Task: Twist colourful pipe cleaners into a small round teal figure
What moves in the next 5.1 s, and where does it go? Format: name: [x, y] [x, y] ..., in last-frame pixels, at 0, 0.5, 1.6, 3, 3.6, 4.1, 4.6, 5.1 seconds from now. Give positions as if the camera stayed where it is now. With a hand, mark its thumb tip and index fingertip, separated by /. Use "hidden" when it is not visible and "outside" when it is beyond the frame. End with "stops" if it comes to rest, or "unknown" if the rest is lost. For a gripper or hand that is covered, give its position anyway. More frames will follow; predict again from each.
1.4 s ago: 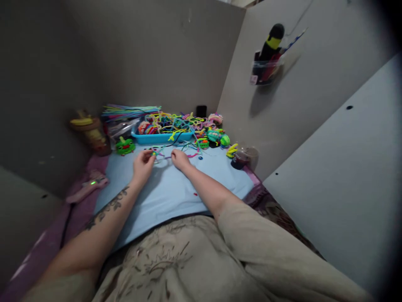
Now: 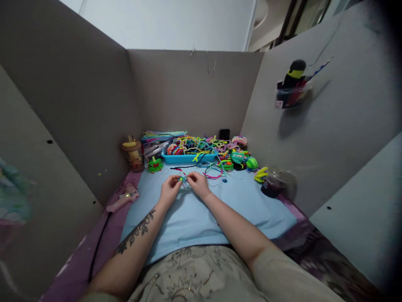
right hand: [189, 178]/[187, 179] [186, 181]/[187, 179] [188, 182]/[185, 182] [188, 181]/[185, 180] [184, 183]/[179, 180] [183, 184]/[177, 182] [185, 181]/[186, 172] [187, 180]/[187, 181]

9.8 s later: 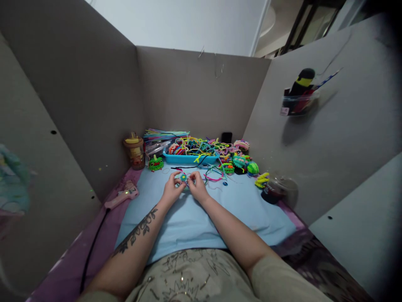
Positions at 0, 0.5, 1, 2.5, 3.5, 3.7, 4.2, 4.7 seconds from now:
left hand: [185, 184]/[180, 173] [181, 184]/[179, 173] [183, 180]/[182, 177] [187, 184]/[187, 182] [185, 184]/[180, 180] [184, 184]/[180, 178] [184, 181]/[181, 178] [186, 184]/[183, 180]

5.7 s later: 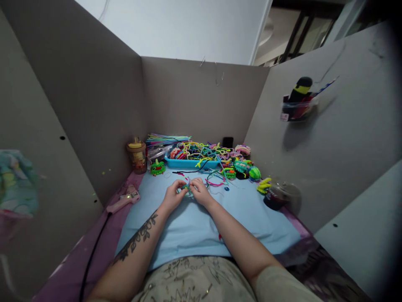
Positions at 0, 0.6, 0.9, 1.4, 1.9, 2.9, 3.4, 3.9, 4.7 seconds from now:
left hand: [187, 189]/[186, 186] [187, 189]/[185, 185] [186, 187]/[184, 184] [186, 189]/[184, 185] [190, 195]/[188, 192] [187, 185]/[182, 177] [186, 184]/[180, 180] [187, 188]/[181, 180] [182, 182]/[180, 186]

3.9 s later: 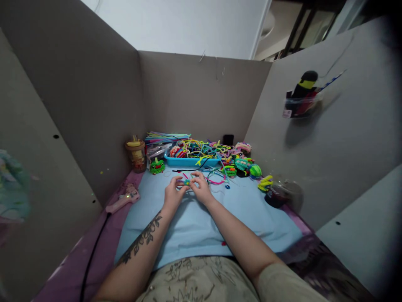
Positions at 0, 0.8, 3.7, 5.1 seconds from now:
left hand: [187, 186]/[182, 178] [183, 181]/[181, 185] [178, 168]/[179, 168] [181, 181]/[178, 177]

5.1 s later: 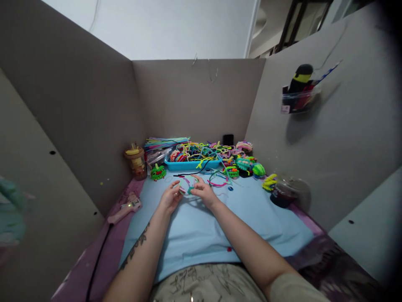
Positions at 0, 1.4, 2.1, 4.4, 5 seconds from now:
round teal pipe cleaner figure: [189, 191] [189, 194] [189, 186] [187, 167] [181, 167]
left hand: [182, 187]/[179, 182] [182, 183]/[182, 187] [189, 188]/[184, 181] [184, 168]/[182, 168] [180, 168]/[176, 167]
right hand: [190, 191]/[194, 193] [191, 192]/[190, 193] [199, 181]/[199, 180] unknown

